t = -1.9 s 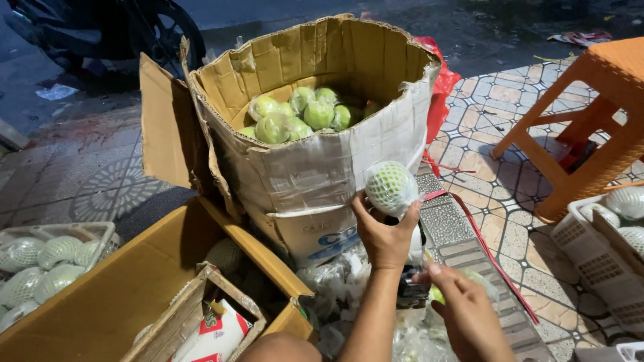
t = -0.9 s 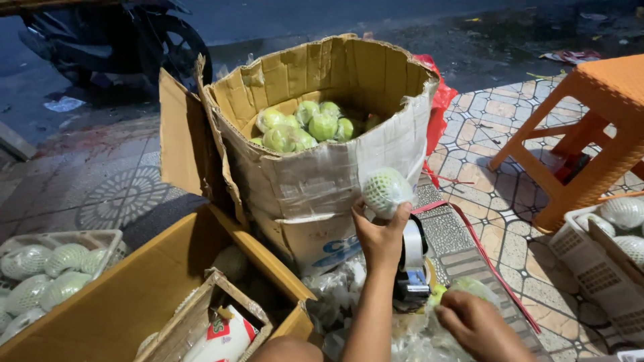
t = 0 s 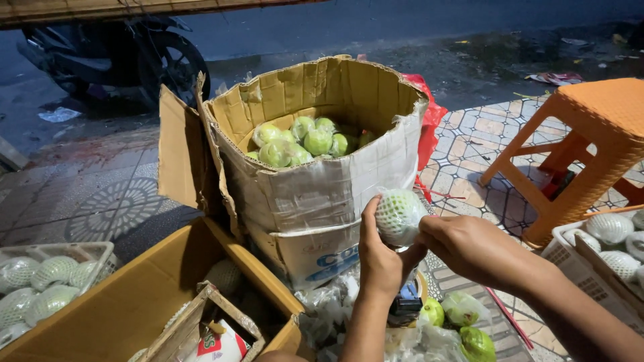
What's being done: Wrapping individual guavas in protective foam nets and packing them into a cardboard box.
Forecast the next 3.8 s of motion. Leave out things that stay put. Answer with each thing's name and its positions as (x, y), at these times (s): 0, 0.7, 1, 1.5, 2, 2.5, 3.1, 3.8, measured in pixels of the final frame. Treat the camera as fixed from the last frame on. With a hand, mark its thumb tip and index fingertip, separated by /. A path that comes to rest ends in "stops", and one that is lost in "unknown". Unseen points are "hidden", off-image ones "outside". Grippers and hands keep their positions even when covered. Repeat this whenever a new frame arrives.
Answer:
guava in foam net and clear plastic film: (399, 216) (401, 218) (404, 216) (393, 208) (258, 286) outside outside outside
left hand: (427, 238)/(379, 197) (415, 223)/(384, 200) (411, 223)/(385, 199) (382, 221)/(368, 187) (270, 328)/(218, 258) outside outside outside
right hand: (421, 243)/(443, 246) (424, 231)/(436, 244) (416, 233)/(441, 245) (427, 226)/(429, 232) (268, 328)/(253, 242) outside/(117, 328) outside/(158, 337) outside/(155, 346)

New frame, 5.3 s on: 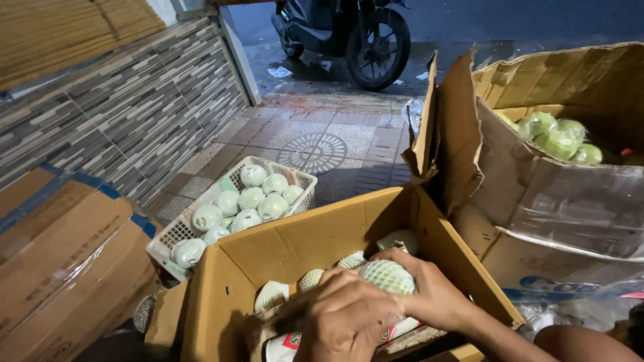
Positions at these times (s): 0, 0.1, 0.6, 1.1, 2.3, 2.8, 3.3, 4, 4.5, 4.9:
guava in foam net and clear plastic film: (387, 281) (393, 275) (410, 277) (407, 276) (403, 280) (403, 291) (408, 287) (390, 291) (388, 284) (385, 295)
left hand: (400, 307)/(405, 310) (405, 316)/(404, 324) (389, 300)/(400, 298) (385, 285)/(372, 278) (332, 263)/(336, 258) (350, 296)/(378, 257) (341, 263)/(348, 263) (356, 284)/(368, 253) (341, 262)/(348, 258) (339, 261)/(344, 256)
right hand: (377, 298)/(372, 266) (391, 291)/(380, 262) (422, 259)/(391, 255) (409, 278)/(392, 247) (413, 272)/(385, 254) (409, 264)/(384, 274) (411, 284)/(402, 260) (407, 266)/(377, 273) (385, 320)/(388, 268) (411, 257)/(360, 295)

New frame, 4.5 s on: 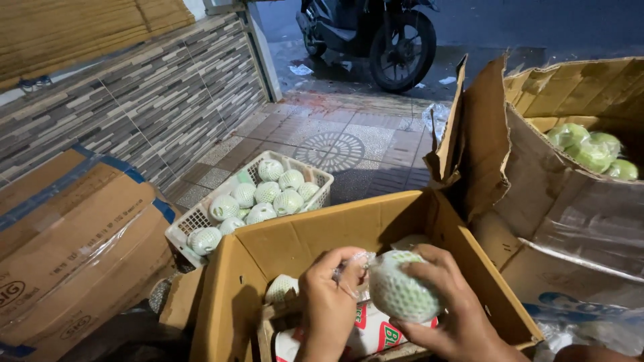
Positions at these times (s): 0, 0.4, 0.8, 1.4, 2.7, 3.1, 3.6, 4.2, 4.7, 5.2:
guava in foam net and clear plastic film: (404, 287) (400, 297) (378, 284) (393, 290) (393, 301) (389, 288) (385, 283) (386, 292) (389, 276) (385, 286)
left hand: (357, 260)/(365, 258) (357, 259)/(362, 254) (351, 256)/(354, 247) (358, 265)/(365, 255) (359, 272)/(372, 266) (354, 264)/(364, 263) (348, 260)/(354, 257) (350, 265)/(357, 266) (347, 259)/(357, 258) (344, 262)/(355, 260)
right hand: (399, 322)/(406, 270) (429, 262)/(374, 296) (414, 263)/(401, 261) (403, 271)/(386, 255) (411, 261)/(357, 306) (416, 271)/(379, 265) (412, 277)/(384, 255) (410, 265)/(366, 325) (421, 268)/(409, 245) (381, 328)/(384, 246)

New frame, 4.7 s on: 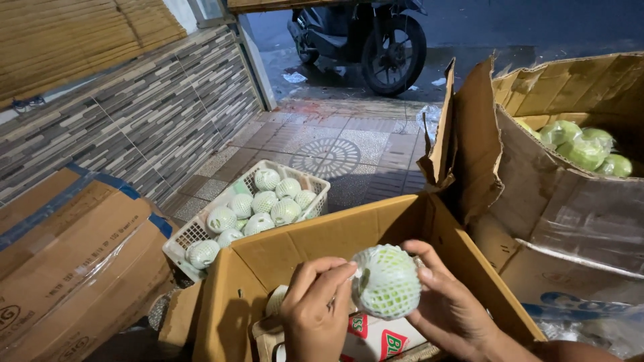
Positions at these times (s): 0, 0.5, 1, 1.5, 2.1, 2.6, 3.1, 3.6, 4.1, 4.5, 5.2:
guava in foam net and clear plastic film: (386, 282) (383, 292) (390, 284) (391, 286) (394, 290) (390, 292) (399, 296) (409, 277) (564, 291) outside outside
left hand: (343, 267)/(353, 265) (340, 270)/(351, 268) (358, 290)/(372, 266) (363, 284)/(369, 270) (345, 276)/(357, 266) (355, 274)/(353, 270) (367, 284)/(353, 279) (386, 276)/(402, 260) (553, 288)/(566, 279) outside outside
right hand: (419, 273)/(406, 249) (381, 335)/(381, 252) (379, 321)/(395, 250) (380, 326)/(397, 252) (388, 329)/(405, 258) (390, 335)/(401, 267) (399, 337)/(411, 270) (438, 316)/(433, 238) outside outside outside

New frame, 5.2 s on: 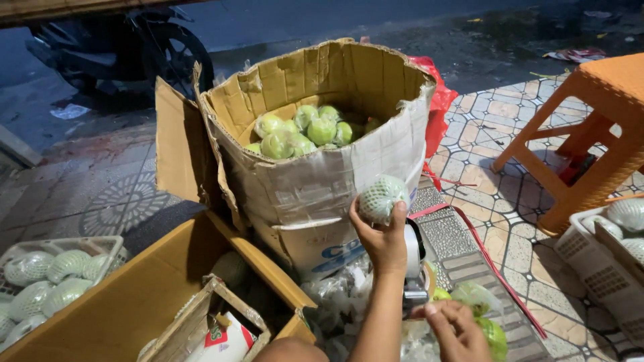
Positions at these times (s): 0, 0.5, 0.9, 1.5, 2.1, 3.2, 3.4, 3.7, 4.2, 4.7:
guava in foam net and clear plastic film: (382, 199) (379, 200) (385, 201) (389, 203) (389, 204) (389, 208) (390, 208) (390, 209) (391, 212) (397, 213)
left hand: (399, 206)/(362, 197) (390, 206)/(354, 201) (407, 208)/(365, 193) (421, 209)/(367, 186) (416, 209)/(366, 183) (399, 205)/(374, 193) (395, 207)/(373, 194) (389, 207)/(374, 197) (372, 207)/(377, 199) (370, 205)/(389, 207)
right hand: (429, 309)/(414, 313) (415, 317)/(420, 330) (449, 274)/(453, 299) (405, 234)/(406, 246) (416, 218)/(415, 220) (404, 215)/(421, 229) (403, 216)/(423, 234) (401, 216)/(428, 231) (417, 212)/(427, 224) (430, 212)/(423, 229)

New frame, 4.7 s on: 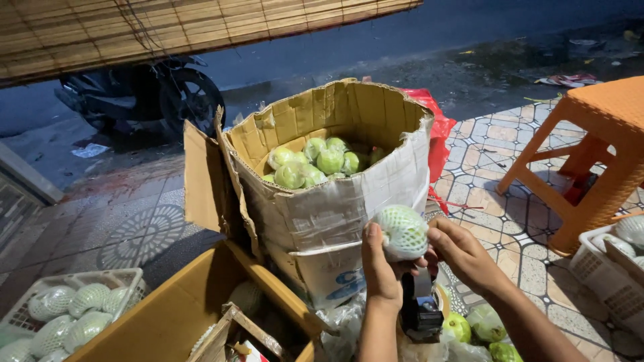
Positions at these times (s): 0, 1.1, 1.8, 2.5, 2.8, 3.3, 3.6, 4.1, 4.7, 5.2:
guava in foam net and clear plastic film: (401, 232) outside (50, 345) outside stops
left hand: (375, 226)/(393, 228) outside outside outside outside outside outside outside outside outside
right hand: (431, 231)/(427, 247) (125, 332)/(114, 356) (54, 335)/(71, 345) (124, 339)/(125, 354) outside outside outside outside (157, 324)/(153, 314) outside/(172, 329)

